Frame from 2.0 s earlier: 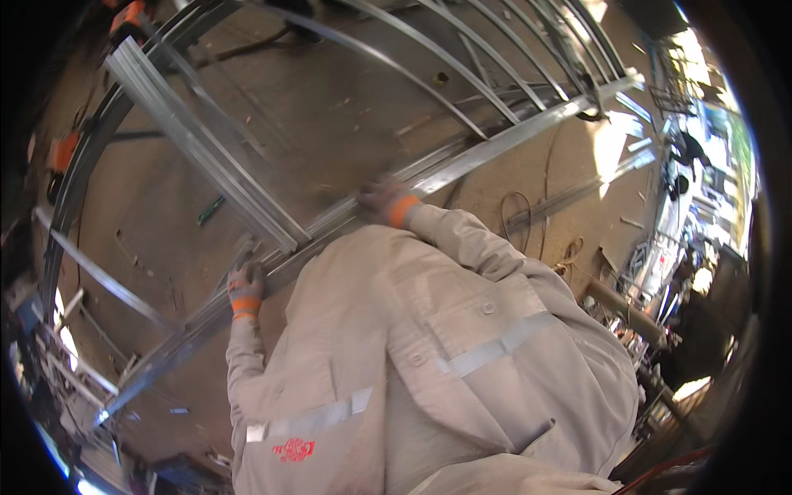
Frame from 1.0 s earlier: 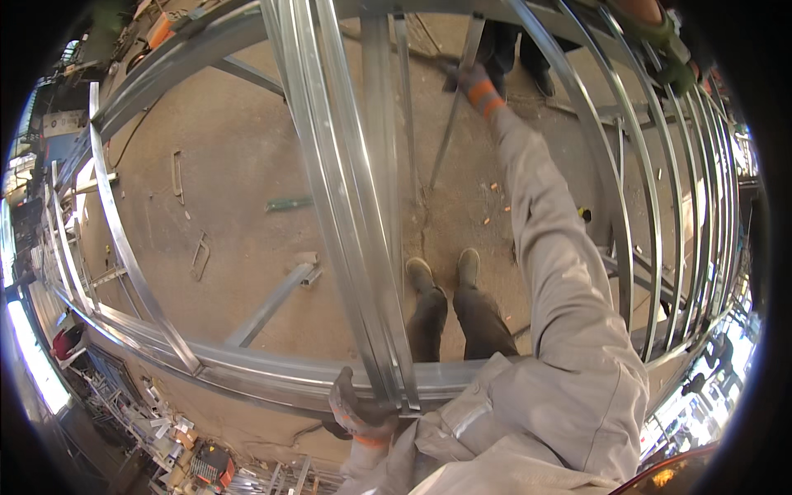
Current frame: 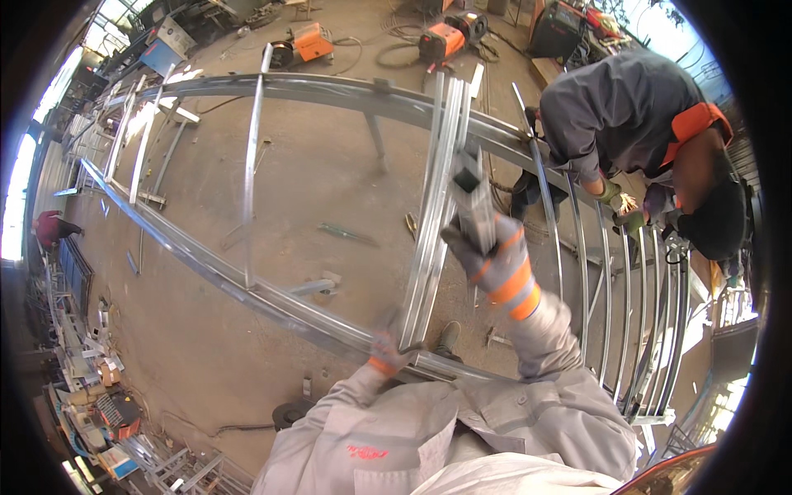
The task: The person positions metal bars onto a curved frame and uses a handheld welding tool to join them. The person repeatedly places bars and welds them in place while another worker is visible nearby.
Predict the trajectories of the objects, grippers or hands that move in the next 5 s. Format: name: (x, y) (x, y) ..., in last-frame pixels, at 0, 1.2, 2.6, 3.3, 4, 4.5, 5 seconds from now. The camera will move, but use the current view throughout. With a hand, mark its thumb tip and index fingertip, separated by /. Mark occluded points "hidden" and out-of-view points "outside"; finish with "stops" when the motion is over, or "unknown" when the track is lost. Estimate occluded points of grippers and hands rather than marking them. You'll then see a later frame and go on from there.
bundle of square metal tubes: (437, 204) (431, 206) (418, 190) (537, 194) (625, 329) (613, 313) (613, 321)
square metal tube: (473, 204) (411, 203) hidden hidden hidden hidden hidden
left hand: (423, 348)/(404, 309) (415, 208)/(410, 200) (401, 215)/(414, 215) (465, 274)/(511, 245) (611, 312)/(612, 313) (607, 308)/(601, 280) (474, 393)/(473, 365)
right hand: (449, 241)/(458, 216) (424, 287)/(422, 279) (388, 307)/(411, 293) (475, 374)/(520, 328) (578, 388)/(590, 370) (585, 351)/(600, 339) (566, 363)/(579, 347)

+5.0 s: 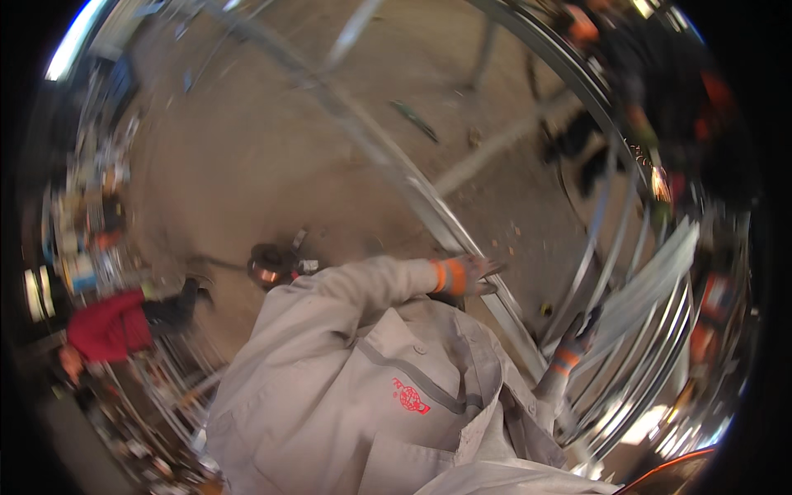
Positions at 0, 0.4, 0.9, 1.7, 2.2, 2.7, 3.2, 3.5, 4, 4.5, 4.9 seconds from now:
left hand: (495, 289)/(504, 263) (306, 212)/(306, 201) (278, 271)/(279, 275) (214, 302)/(221, 309) (245, 325)/(251, 323) (225, 414)/(233, 415) (208, 428)/(214, 433) (210, 435)/(225, 440) (217, 435)/(234, 441) (214, 428)/(222, 433) (208, 423)/(210, 426)
right hand: (581, 315)/(597, 307) (396, 185)/(395, 168) (321, 121)/(326, 120) (201, 227)/(203, 225) (185, 327)/(186, 326) (188, 378)/(188, 380) (195, 388)/(197, 392) (194, 404)/(195, 403) (212, 429)/(212, 427) (209, 429)/(210, 429) (200, 425)/(201, 425)

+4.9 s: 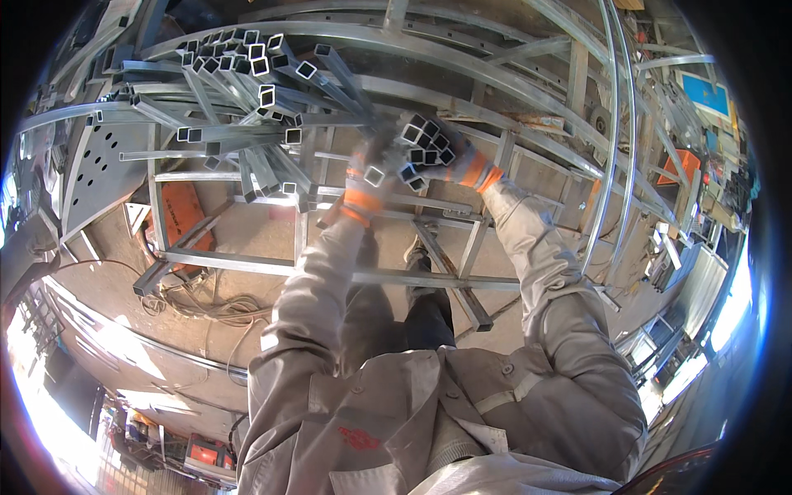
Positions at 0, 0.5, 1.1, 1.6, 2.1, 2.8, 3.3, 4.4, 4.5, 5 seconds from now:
bundle of square metal tubes: (418, 148) (500, 200) hidden outside (421, 376) (443, 331) (439, 333) (457, 485) (463, 486) (463, 481)
left hand: (400, 171)/(387, 135) (451, 207)/(458, 158) unknown
right hand: (422, 178)/(419, 121) (481, 220)/(496, 180) unknown

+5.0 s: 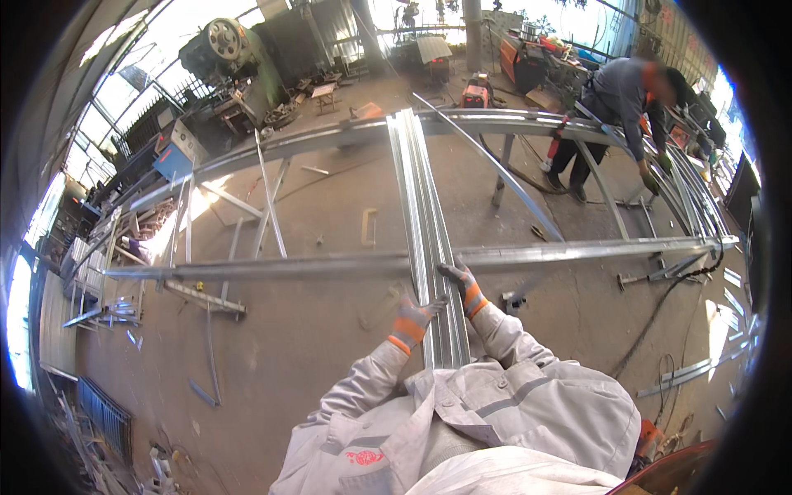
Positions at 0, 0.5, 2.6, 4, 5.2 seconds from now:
bundle of square metal tubes: (427, 235) (422, 199) (425, 228) (433, 157) (433, 157)
left hand: (430, 292)/(433, 286) (423, 210)/(413, 203) (409, 265)/(412, 261) (634, 251)/(631, 246) (681, 220)/(684, 225)
right hand: (442, 268)/(439, 251) (424, 189)/(425, 181) (440, 255)/(442, 259) (648, 320)/(651, 317) (690, 248)/(684, 246)

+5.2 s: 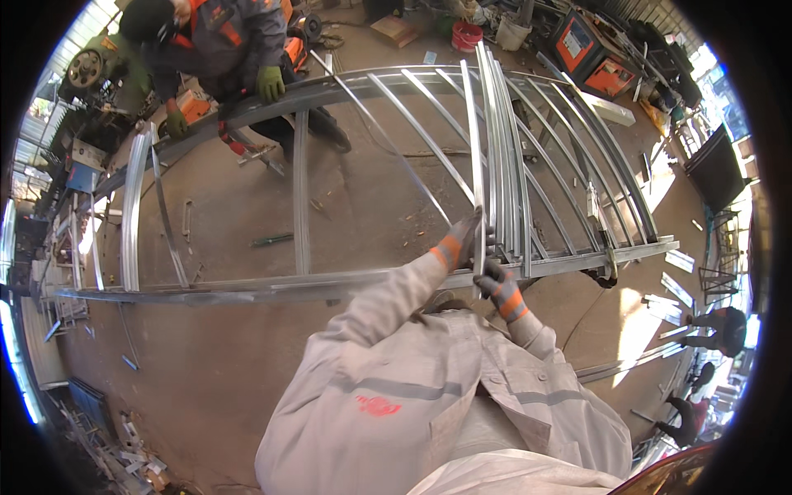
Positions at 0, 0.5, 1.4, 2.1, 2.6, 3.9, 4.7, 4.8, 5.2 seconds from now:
square metal tube: (476, 173) (364, 173) (350, 193) (377, 228) (391, 232) (397, 239) stops
silver handheld welding gun: (594, 208) (594, 208) (638, 210) (607, 145) (554, 152) (457, 198) (444, 201) stops
left hand: (482, 221)/(492, 228) (389, 224)/(377, 234) (367, 209)/(350, 220) (394, 250)/(383, 239) (412, 259)/(409, 256) stops
right hand: (477, 280)/(473, 270) (584, 244)/(598, 224) (632, 230)/(634, 217) (631, 161)/(610, 159) (580, 154)/(562, 156) (511, 231)/(484, 221) (496, 248)/(469, 237) stops

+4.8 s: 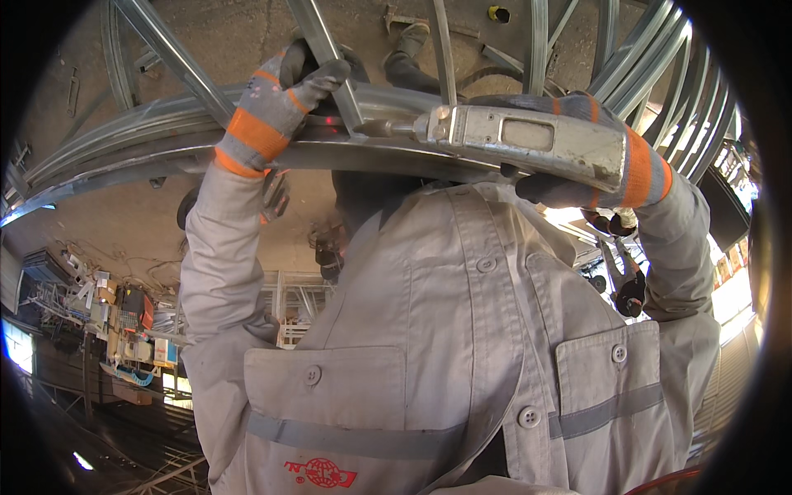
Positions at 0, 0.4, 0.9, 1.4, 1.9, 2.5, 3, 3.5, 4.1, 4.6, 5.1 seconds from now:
square metal tube: (316, 33) (317, 35) (320, 34) (322, 33) (323, 33) (322, 29) (324, 29) (322, 25) (321, 8) stops
square metal tube: (167, 49) (167, 49) (167, 49) (167, 49) (167, 49) (167, 49) (167, 49) (167, 49) (167, 49) (206, 31) (224, 38)
silver handheld welding gun: (526, 140) (515, 136) (519, 135) (511, 139) (511, 142) (511, 145) (517, 146) (522, 148) (559, 156) (548, 106) (474, 116)
left hand: (337, 73)/(341, 59) (343, 73)/(343, 59) (344, 74)/(345, 60) (346, 75)/(347, 60) (337, 75)/(345, 56) (331, 71)/(320, 63) (344, 79)/(328, 65) (352, 87)/(329, 64) (249, 53)/(238, 37) (233, 62)/(247, 45) (256, 63)/(268, 48)

